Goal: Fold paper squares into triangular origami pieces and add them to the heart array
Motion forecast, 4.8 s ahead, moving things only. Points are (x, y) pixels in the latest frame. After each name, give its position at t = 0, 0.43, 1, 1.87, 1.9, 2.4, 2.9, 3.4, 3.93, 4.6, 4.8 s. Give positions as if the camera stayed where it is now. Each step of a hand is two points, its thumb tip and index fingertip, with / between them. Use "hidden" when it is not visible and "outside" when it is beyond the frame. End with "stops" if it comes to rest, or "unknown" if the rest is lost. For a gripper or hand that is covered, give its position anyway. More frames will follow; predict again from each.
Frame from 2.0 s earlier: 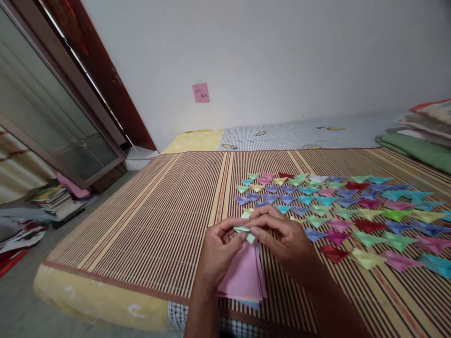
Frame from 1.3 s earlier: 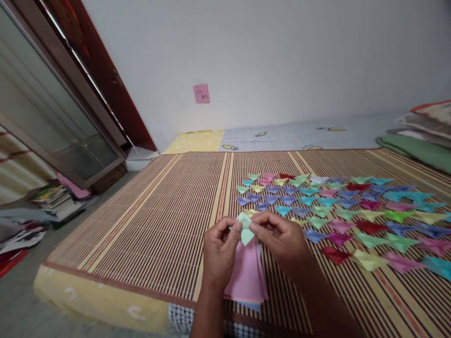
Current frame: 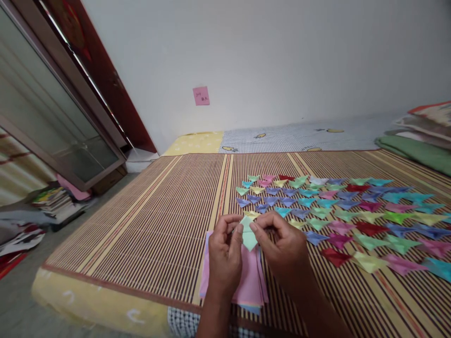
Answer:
light green folded origami paper: (248, 234) (251, 234) (252, 234) (242, 229) (242, 229) (255, 234) (257, 236) (256, 247) (245, 227) (240, 223) (240, 227)
left hand: (242, 224)/(243, 222) (251, 226)/(247, 223) (252, 225)/(255, 235) (236, 219)/(240, 231) (237, 220)/(241, 231) (255, 227)/(252, 234) (249, 224)/(252, 237) (267, 245)/(258, 245) (246, 227)/(239, 226) (241, 226)/(236, 223) (240, 228)/(239, 227)
right hand: (254, 223)/(256, 233) (253, 223)/(253, 228) (254, 222)/(253, 228) (250, 225)/(252, 236) (250, 225)/(252, 236) (258, 220)/(257, 228) (257, 218)/(258, 226) (252, 228)/(254, 235) (250, 226)/(252, 231) (250, 227)/(248, 234) (251, 229)/(244, 226)

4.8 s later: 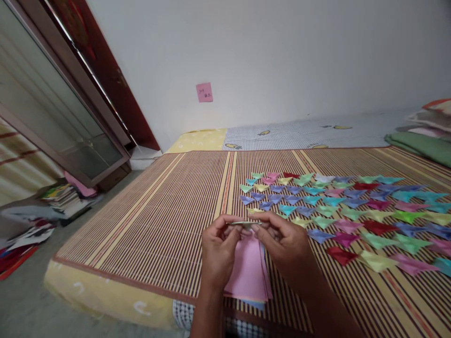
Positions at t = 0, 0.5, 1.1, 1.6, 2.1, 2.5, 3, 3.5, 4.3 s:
light green folded origami paper: (245, 223) (247, 220) (248, 219) (246, 222) (250, 222) (250, 226) (259, 228) (249, 223) (246, 224)
left hand: (244, 224)/(244, 223) (245, 224)/(248, 228) (242, 221)/(245, 214) (242, 220)/(243, 216) (247, 221)/(248, 216) (257, 227)/(246, 209) (257, 227)/(265, 243) (248, 221)/(250, 236) (247, 222)/(250, 235)
right hand: (255, 225)/(248, 222) (253, 226)/(251, 227) (253, 224)/(253, 230) (251, 224)/(255, 231) (253, 222)/(255, 221) (256, 219)/(256, 224) (260, 219)/(261, 223) (250, 226)/(253, 234) (252, 224)/(254, 233)

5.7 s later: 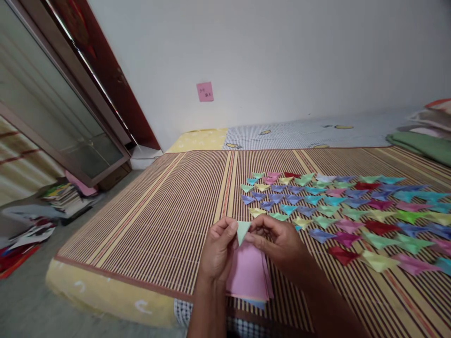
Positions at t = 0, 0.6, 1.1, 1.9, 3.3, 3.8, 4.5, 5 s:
light green folded origami paper: (242, 231) (253, 226) (252, 223) (250, 227) (245, 225) (249, 220) (259, 226) (255, 226)
left hand: (238, 220)/(236, 232) (250, 220)/(246, 224) (254, 223)/(248, 223) (251, 222)/(249, 218) (235, 213)/(241, 213) (252, 223)/(247, 230) (258, 226)/(262, 244) (262, 229)/(259, 247)
right hand: (245, 234)/(248, 237) (256, 225)/(256, 229) (258, 224)/(254, 227) (255, 222)/(256, 226) (250, 222)/(254, 232) (254, 220)/(257, 228) (259, 214)/(260, 225) (252, 216)/(258, 230)

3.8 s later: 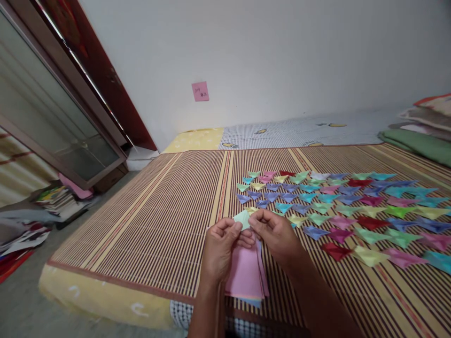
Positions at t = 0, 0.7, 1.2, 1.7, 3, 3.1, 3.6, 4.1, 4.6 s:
light green folded origami paper: (242, 220) (252, 225) (248, 226) (252, 222) (250, 236) (248, 230) (238, 224) stops
left hand: (245, 222)/(241, 229) (251, 226)/(256, 242) (255, 228)/(253, 246) (255, 228)/(255, 246) (254, 240)/(251, 231) (252, 239)/(247, 228) (240, 228)/(237, 226) (236, 223)/(237, 228) (239, 222)/(238, 228)
right hand: (247, 219)/(251, 227) (252, 213)/(253, 224) (245, 216)/(252, 229) (243, 223)/(251, 232) (247, 217)/(250, 221) (249, 216)/(249, 217) (242, 230)/(240, 230) (241, 223)/(243, 230) (244, 222)/(246, 229)

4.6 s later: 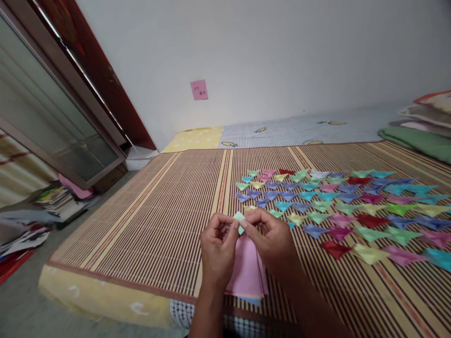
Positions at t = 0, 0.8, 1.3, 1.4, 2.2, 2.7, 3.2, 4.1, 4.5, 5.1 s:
left hand: (238, 221)/(237, 227) (238, 219)/(238, 231) (240, 220)/(240, 234) (239, 221)/(240, 236) (238, 222)/(234, 221) (238, 224)/(238, 210) (236, 219)/(238, 219) stops
right hand: (243, 221)/(246, 228) (239, 221)/(243, 228) (242, 222)/(246, 233) (241, 223)/(246, 234) (241, 229)/(244, 226) (250, 221)/(248, 230) (244, 222)/(239, 221) (244, 218)/(241, 221) stops

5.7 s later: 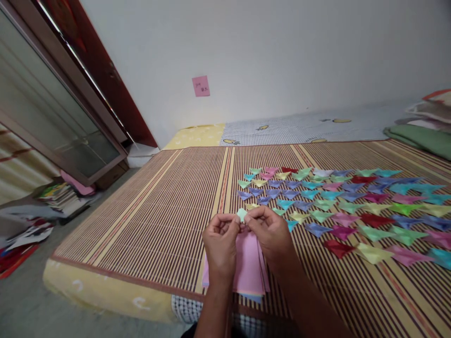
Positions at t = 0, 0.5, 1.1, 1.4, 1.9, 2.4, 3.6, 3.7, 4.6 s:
light green folded origami paper: (242, 216) (243, 215) (241, 216) (238, 215) (242, 217) (268, 245) hidden hidden hidden
left hand: (241, 217)/(238, 220) (242, 218)/(240, 219) (242, 218)/(237, 219) (238, 217)/(232, 219) (242, 217)/(238, 221) (268, 246)/(261, 265) unknown
right hand: (244, 216)/(249, 219) (246, 214)/(251, 218) (242, 220)/(246, 218) (244, 219)/(244, 223) (245, 218)/(249, 228) (267, 250)/(277, 269) unknown

